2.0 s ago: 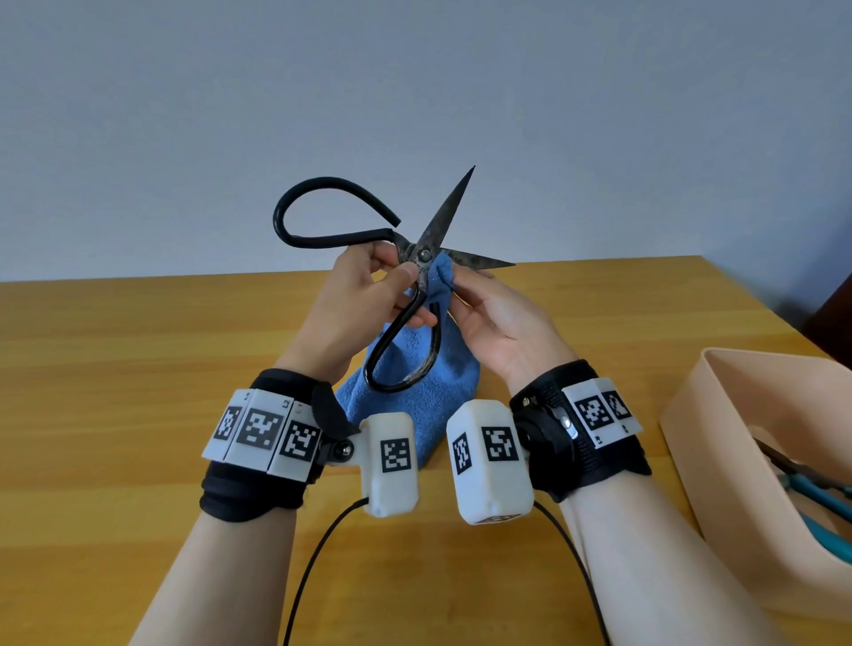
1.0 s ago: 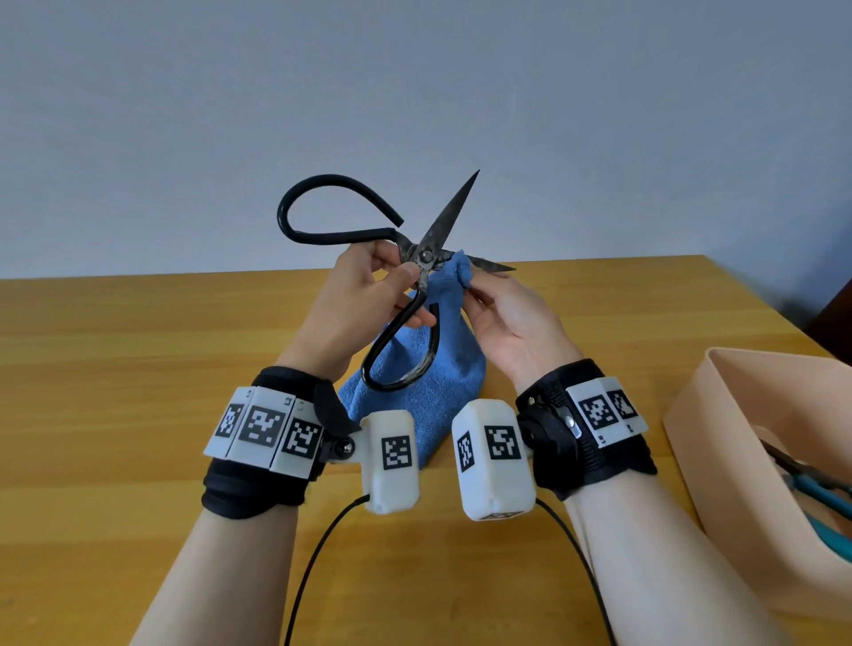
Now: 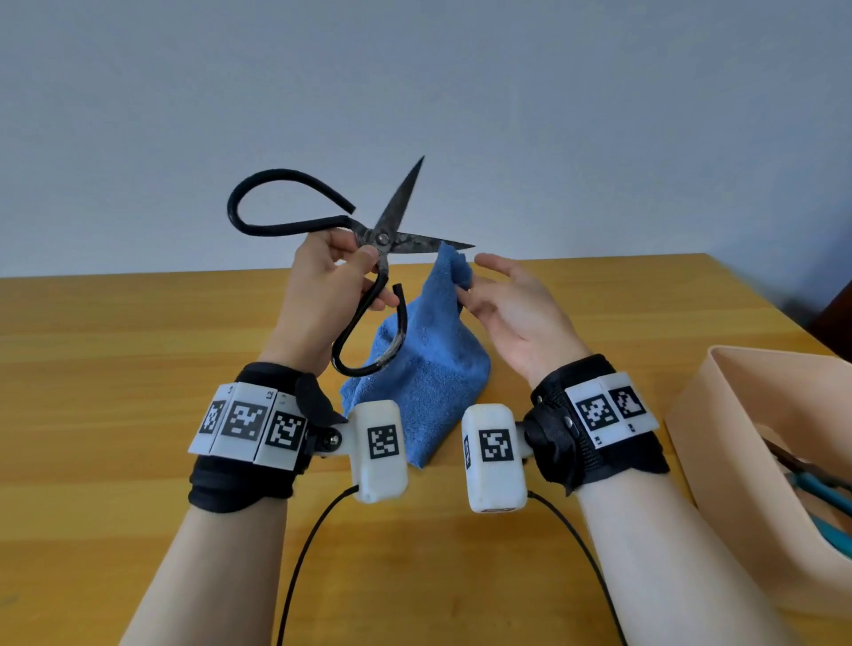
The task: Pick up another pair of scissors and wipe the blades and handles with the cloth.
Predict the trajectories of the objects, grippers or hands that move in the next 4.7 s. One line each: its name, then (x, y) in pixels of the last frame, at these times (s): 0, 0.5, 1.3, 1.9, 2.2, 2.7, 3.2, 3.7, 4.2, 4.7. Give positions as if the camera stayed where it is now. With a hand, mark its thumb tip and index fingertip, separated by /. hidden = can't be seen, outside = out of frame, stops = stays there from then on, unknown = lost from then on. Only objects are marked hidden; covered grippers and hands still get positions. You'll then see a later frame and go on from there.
black-handled scissors: (378, 237) (373, 234) (423, 247) (428, 248) (425, 250) (422, 245) (416, 245) (355, 251) (392, 273) (384, 267)
left hand: (367, 246)/(358, 248) (364, 242)/(355, 244) (417, 256)/(408, 259) (419, 257)/(409, 258) (416, 260)/(406, 259) (412, 255)/(403, 256) (405, 253)/(396, 254) (340, 261)/(339, 261) (378, 277)/(375, 277) (367, 271)/(363, 272)
right hand: (462, 298)/(469, 261) (479, 262)/(489, 260) (450, 267)/(461, 246) (461, 257)/(466, 250) (465, 258)/(478, 247) (473, 258)/(480, 246) (470, 264)/(484, 250) (499, 251)/(518, 237) (428, 295)/(437, 273) (434, 298)/(444, 282)

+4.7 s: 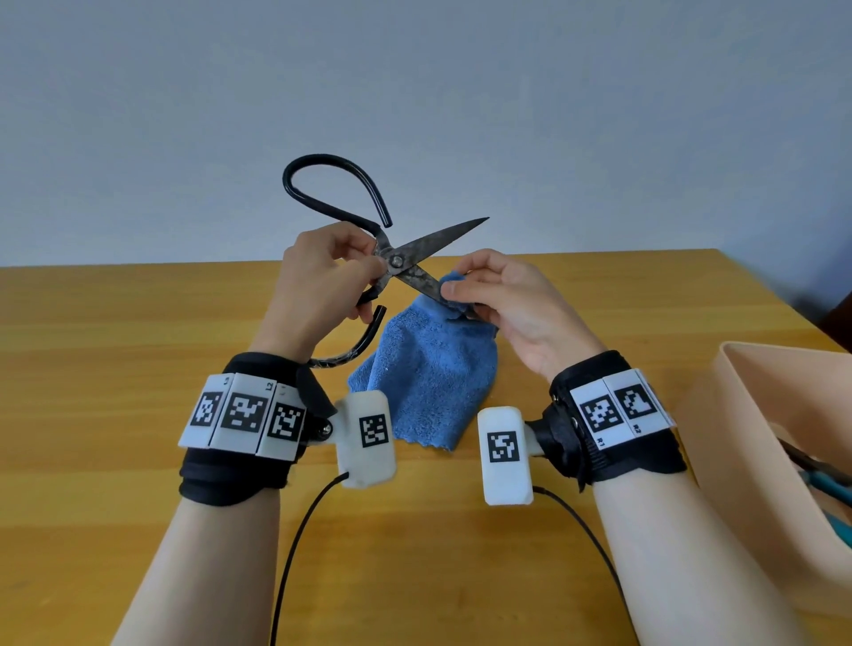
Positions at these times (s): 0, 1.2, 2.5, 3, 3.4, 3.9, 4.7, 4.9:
black-handled scissors: (391, 258) (379, 252) (372, 251) (368, 249) (363, 251) (381, 258) (392, 262) (384, 261)
left hand: (374, 262)/(370, 264) (363, 256)/(361, 256) (355, 253)/(355, 253) (353, 253)/(352, 250) (346, 253)/(347, 252) (364, 258)/(367, 259) (374, 261)/(374, 260) (367, 260)/(367, 259)
right hand: (441, 291)/(451, 274) (449, 291)/(458, 259) (452, 297)/(452, 273) (444, 291)/(456, 267) (500, 276)/(505, 250) (460, 283)/(459, 257) (440, 297)/(442, 275) (435, 292)/(438, 273)

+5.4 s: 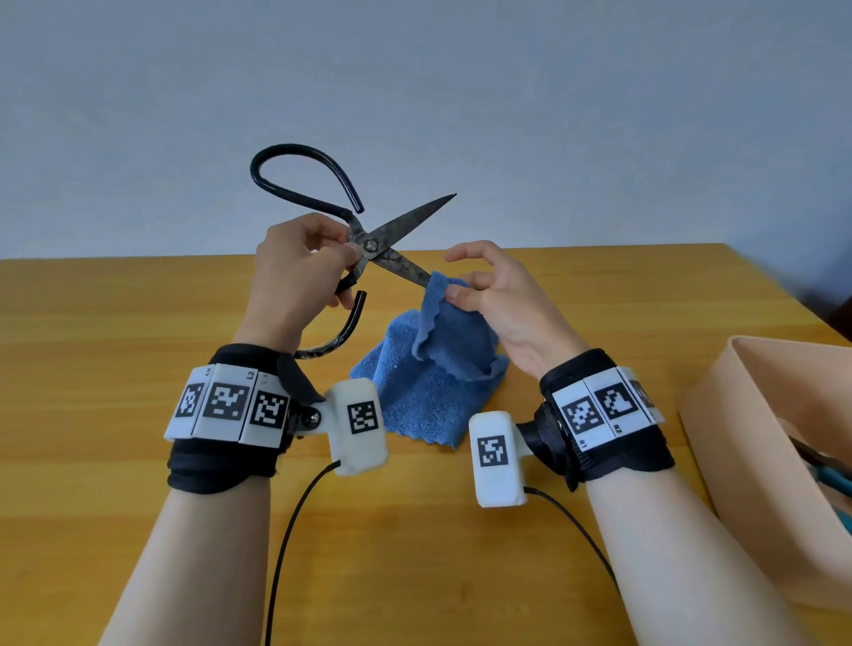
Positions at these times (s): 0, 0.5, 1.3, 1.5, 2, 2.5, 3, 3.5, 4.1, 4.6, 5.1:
black-handled scissors: (366, 244) (351, 238) (414, 264) (414, 261) (412, 264) (409, 261) (417, 258) (405, 258) (385, 249) (375, 246) (374, 249)
left hand: (351, 246)/(353, 244) (336, 241)/(338, 238) (397, 261)/(399, 259) (395, 259)/(399, 256) (393, 260)/(397, 256) (391, 254)/(395, 249) (400, 253)/(403, 247) (390, 251)/(391, 246) (370, 248)/(372, 244) (358, 246)/(362, 244) (360, 246)/(362, 244)
right hand: (442, 288)/(443, 262) (495, 261)/(501, 249) (435, 294)/(450, 273) (433, 296)/(454, 275) (437, 299)/(451, 276) (430, 297)/(449, 286) (445, 304)/(437, 274) (443, 302)/(437, 282) (445, 296)/(450, 290) (449, 301)/(453, 294) (462, 312)/(453, 292)

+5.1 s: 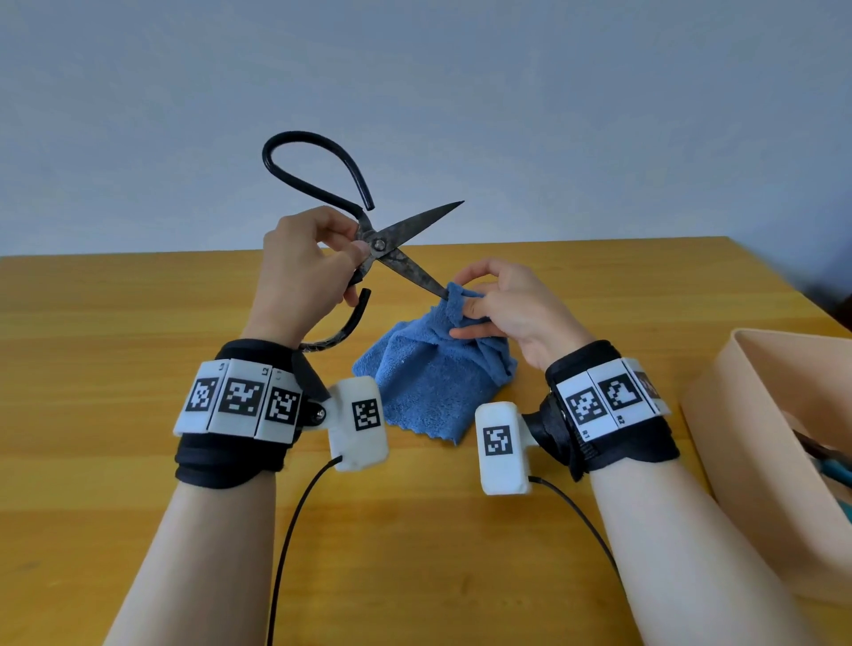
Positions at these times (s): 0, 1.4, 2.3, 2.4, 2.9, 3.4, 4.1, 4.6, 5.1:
black-handled scissors: (374, 242) (413, 258) (386, 249) (384, 249) (384, 243) (361, 230) (341, 225) (311, 219) (317, 222)
blue cloth: (437, 365) (439, 360) (441, 361) (441, 360) (445, 360) (452, 357) (452, 358) (453, 359) (469, 334)
left hand: (360, 240)/(361, 238) (394, 251)/(397, 246) (366, 243)/(370, 241) (366, 243)/(370, 241) (363, 242)/(368, 238) (339, 228)/(343, 224) (324, 230)/(330, 228) (318, 204)/(302, 219) (324, 207)/(308, 223)
right hand: (463, 306)/(454, 286) (439, 293)/(463, 269) (448, 297)/(468, 268) (449, 296)/(468, 269) (455, 290)/(472, 269) (478, 285)/(490, 270) (486, 264)/(463, 267) (445, 291)/(434, 299) (381, 381)/(399, 393)

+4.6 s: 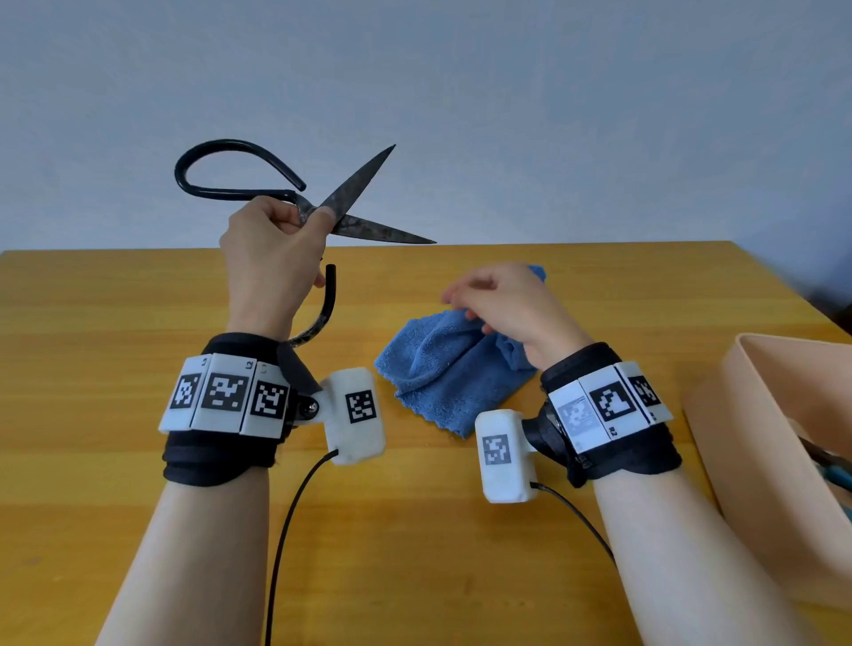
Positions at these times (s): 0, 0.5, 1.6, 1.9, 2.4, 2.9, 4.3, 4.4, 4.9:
black-handled scissors: (318, 218) (324, 221) (402, 229) (408, 234) (395, 237) (403, 257) (432, 270) stops
blue cloth: (457, 360) (473, 335) (500, 322) (498, 326) (505, 320) (520, 277) (494, 329) stops
left hand: (325, 204)/(309, 218) (330, 206)/(315, 222) (413, 215)/(389, 221) (416, 219)/(393, 222) (404, 226)/(381, 229) (420, 254)/(396, 246) (439, 278)/(425, 264) stops
right hand: (450, 292)/(439, 299) (385, 381)/(403, 393) (519, 231)/(498, 229) (517, 248)/(506, 224) (520, 240)/(506, 232) (566, 217)/(548, 180) (452, 279)/(449, 240) (456, 279)/(447, 237) (443, 285)/(450, 254)

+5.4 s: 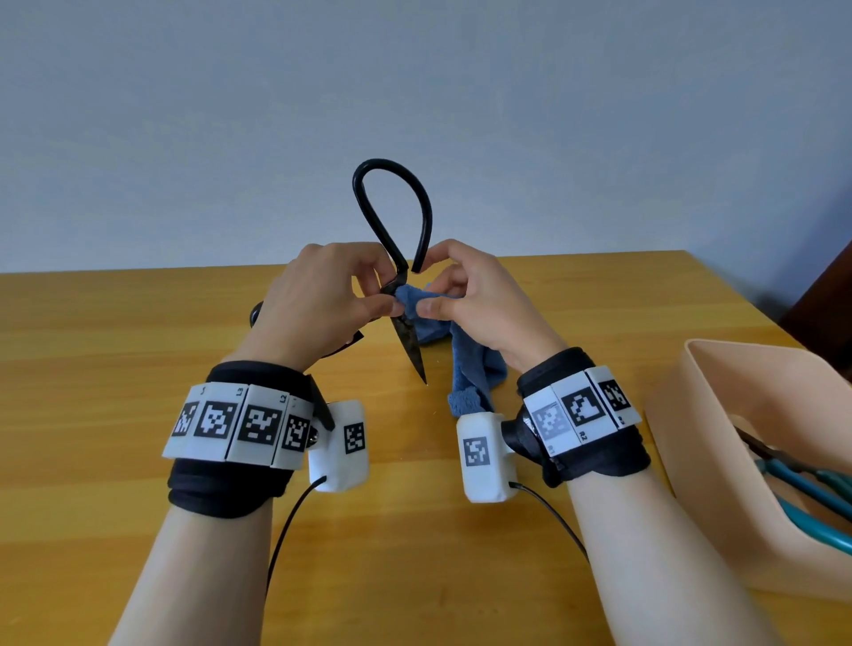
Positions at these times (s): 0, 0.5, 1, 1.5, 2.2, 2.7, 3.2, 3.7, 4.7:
black-handled scissors: (397, 288) (394, 292) (392, 293) (374, 286) (385, 291) (386, 292) (383, 291) (376, 293) (357, 286)
blue cloth: (463, 345) (464, 346) (463, 347) (472, 317) (456, 345) (457, 347) (461, 344) (462, 346) (462, 337)
left hand: (404, 300)/(390, 288) (404, 299)/(388, 288) (401, 302)/(387, 291) (386, 288)/(367, 276) (396, 296)/(380, 287) (397, 301)/(379, 289) (394, 296)/(377, 286) (387, 298)/(371, 287) (369, 289)/(351, 276)
right hand: (416, 303)/(418, 269) (425, 302)/(421, 275) (418, 300)/(424, 285) (490, 250)/(483, 242) (416, 303)/(436, 277) (420, 307)/(436, 284) (435, 299)/(442, 281) (442, 304)/(442, 282) (450, 288)/(453, 271)

